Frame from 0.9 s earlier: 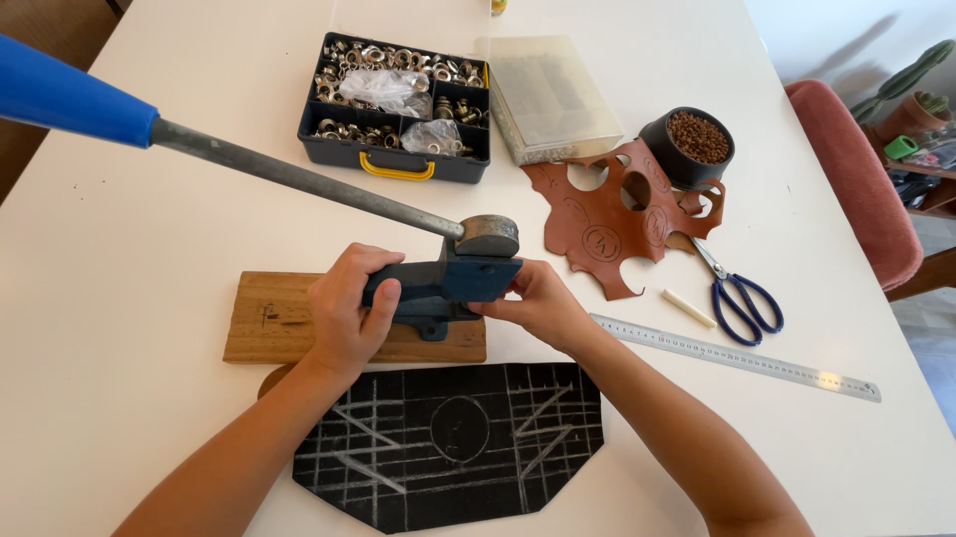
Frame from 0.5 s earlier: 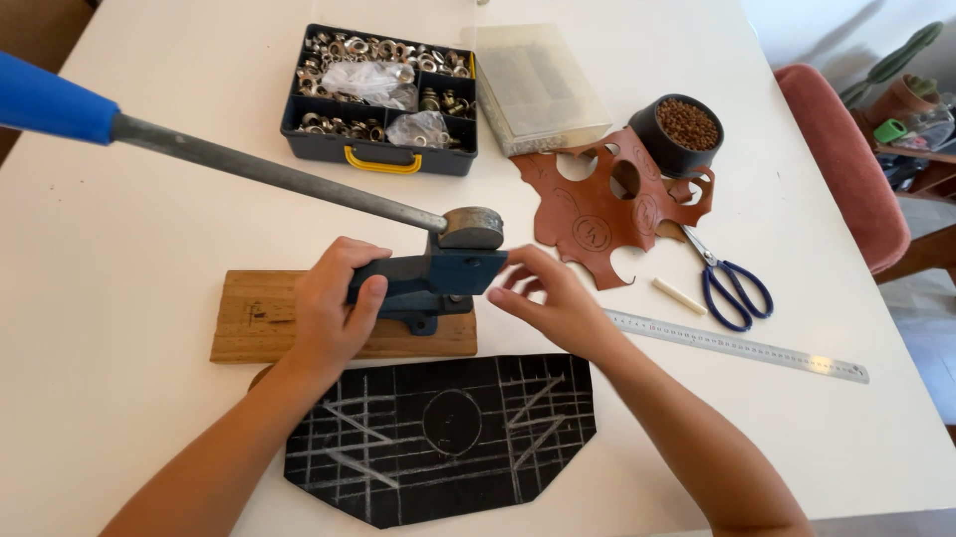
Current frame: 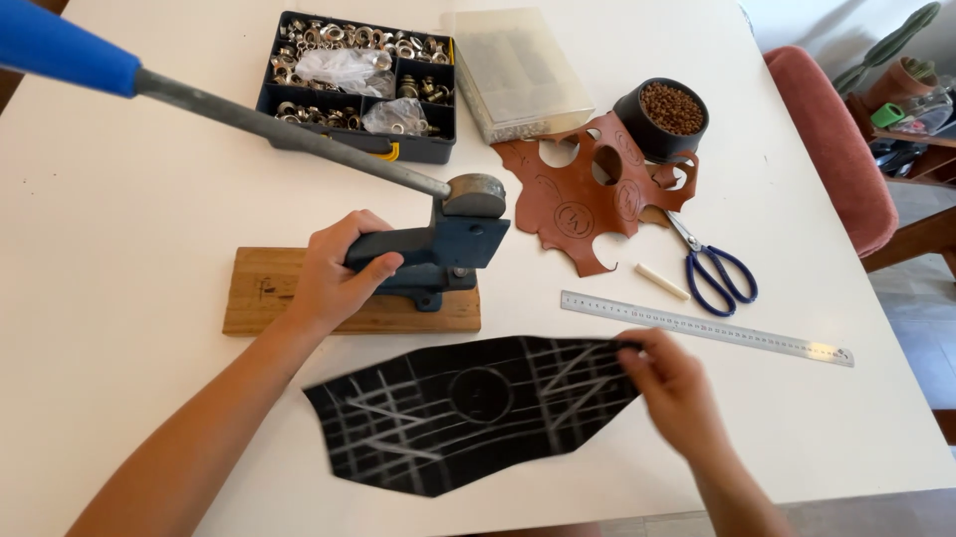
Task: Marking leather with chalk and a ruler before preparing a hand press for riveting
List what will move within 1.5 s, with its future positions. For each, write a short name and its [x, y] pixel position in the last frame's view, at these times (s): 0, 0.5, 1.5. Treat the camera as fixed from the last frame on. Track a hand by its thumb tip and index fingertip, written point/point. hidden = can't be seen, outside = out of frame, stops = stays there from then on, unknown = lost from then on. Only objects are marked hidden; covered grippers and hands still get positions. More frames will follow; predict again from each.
blue hand press on wooden base: [430, 251] [447, 268] [416, 279]
black leather piece with chalk marks: [476, 406] [520, 412] [520, 402]
left hand: [397, 256]/[391, 248] [416, 272]/[399, 262] [461, 327]/[465, 335]
right hand: [623, 352]/[618, 346] [502, 267]/[487, 248] outside

